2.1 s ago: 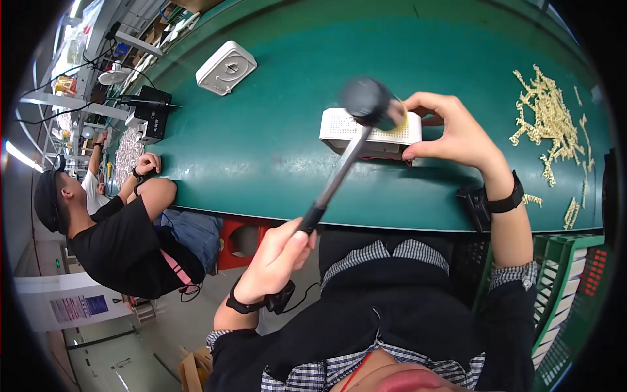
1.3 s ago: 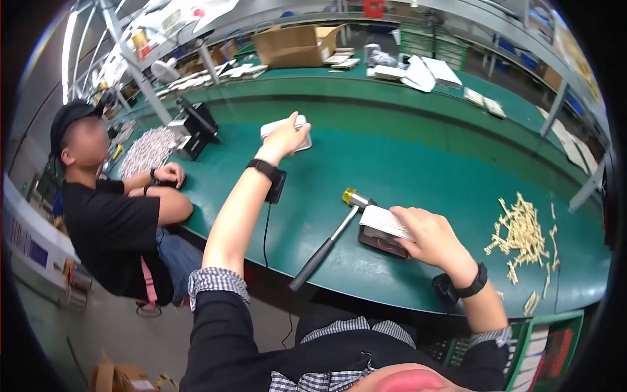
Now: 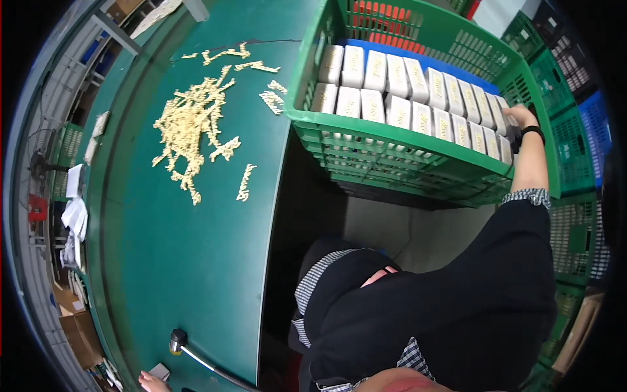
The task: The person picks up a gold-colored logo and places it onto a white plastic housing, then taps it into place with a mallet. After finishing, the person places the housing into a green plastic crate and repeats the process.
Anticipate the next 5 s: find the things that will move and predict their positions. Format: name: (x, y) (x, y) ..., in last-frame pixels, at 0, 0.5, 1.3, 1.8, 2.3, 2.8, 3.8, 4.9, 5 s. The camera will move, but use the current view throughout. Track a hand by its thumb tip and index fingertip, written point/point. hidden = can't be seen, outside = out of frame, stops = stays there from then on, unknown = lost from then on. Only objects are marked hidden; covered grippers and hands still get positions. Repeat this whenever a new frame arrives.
white plastic housing: (159, 373) (145, 369) (196, 350) stops
gold script logo: (246, 182) (246, 182) (252, 184) (255, 184) (238, 175) (233, 207) (245, 198) (75, 275) (72, 262)
left hand: (142, 371)/(142, 376) (148, 382)/(139, 386) (246, 363)/(212, 365) (226, 374)/(206, 373) (234, 379)/(222, 381) (229, 375)/(217, 377) (230, 378)/(219, 380) (210, 368)/(189, 345) (211, 370)/(173, 350)

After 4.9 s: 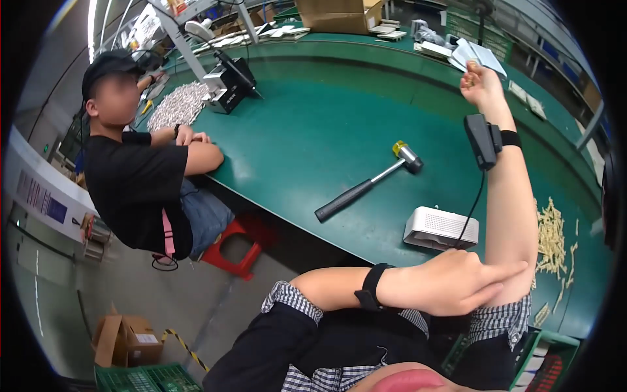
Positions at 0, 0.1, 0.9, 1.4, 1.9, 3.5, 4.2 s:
black and yellow mallet: (375, 180) (375, 180) (375, 180) (375, 180) (375, 180) (430, 163) (420, 164)
white plastic housing: (441, 229) (441, 229) (441, 229) (441, 229) (458, 227) (462, 191) (458, 193)
gold script logo: (473, 64) (487, 68) (502, 65) (461, 239) (474, 223) (480, 182) (480, 182)
left hand: (498, 294)/(509, 274) (499, 297)/(518, 262) (530, 249)/(500, 277) (454, 237)/(459, 211) (439, 234)/(455, 228) (393, 201)/(388, 209) (400, 219)/(385, 228)
right hand: (469, 65)/(465, 62) (484, 69)/(479, 65) (498, 70)/(493, 64) (467, 245)/(473, 232) (474, 241)/(480, 222) (477, 221)/(483, 188) (474, 224)/(481, 189)

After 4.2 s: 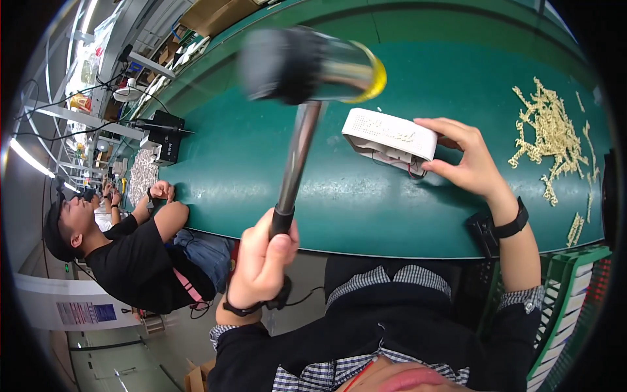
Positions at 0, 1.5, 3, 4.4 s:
black and yellow mallet: (299, 152) (334, 165) (297, 168) (304, 106)
left hand: (303, 229)/(302, 238) (317, 235)/(317, 242) (285, 197)/(300, 196) (308, 123)/(312, 125)
right hand: (427, 170)/(417, 121) (426, 174)/(417, 123) (428, 170)/(426, 125) (439, 161)/(435, 119)

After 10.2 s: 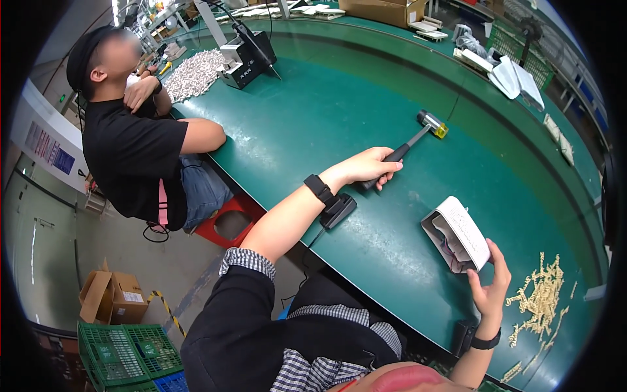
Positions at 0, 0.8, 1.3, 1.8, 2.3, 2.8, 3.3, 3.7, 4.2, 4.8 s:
black and yellow mallet: (406, 147) (406, 147) (405, 148) (404, 146) (404, 148) (393, 136) (392, 136) (384, 138) (405, 145) (348, 106)
white plastic housing: (456, 235) (456, 235) (455, 236) (457, 234) (472, 261) hidden outside outside hidden hidden
left hand: (402, 165)/(396, 169) (402, 164)/(399, 165) (400, 173)/(395, 176) (399, 163)/(400, 163) (393, 157)/(394, 159) (390, 143)/(393, 145) (387, 141)/(390, 143) (382, 144)/(385, 146) (401, 158)/(401, 160) (386, 140)/(390, 136)
right hand: (470, 271)/(489, 241) (470, 271)/(489, 241) (469, 271)/(488, 240) (469, 255)/(486, 221) (475, 282)/(488, 253) unknown

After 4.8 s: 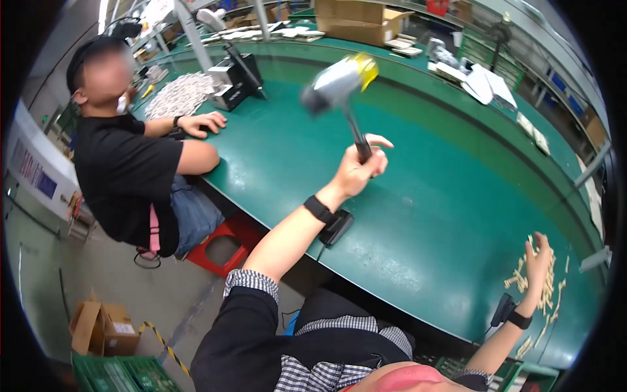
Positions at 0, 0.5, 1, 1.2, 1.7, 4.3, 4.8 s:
black and yellow mallet: (353, 122) (317, 189) (353, 124) (362, 141) (388, 143) (384, 155) hidden
left hand: (388, 153)/(391, 149) (370, 142)/(374, 155) (382, 145)/(378, 161) (375, 144)/(368, 157) (395, 160)/(384, 170) (389, 162)/(385, 172) unknown
right hand: (530, 249)/(538, 238) (530, 273)/(537, 263) (535, 269)/(536, 265) (538, 267)/(539, 265) (545, 263)/(548, 260) (530, 255)/(528, 255) (530, 255)/(528, 254)

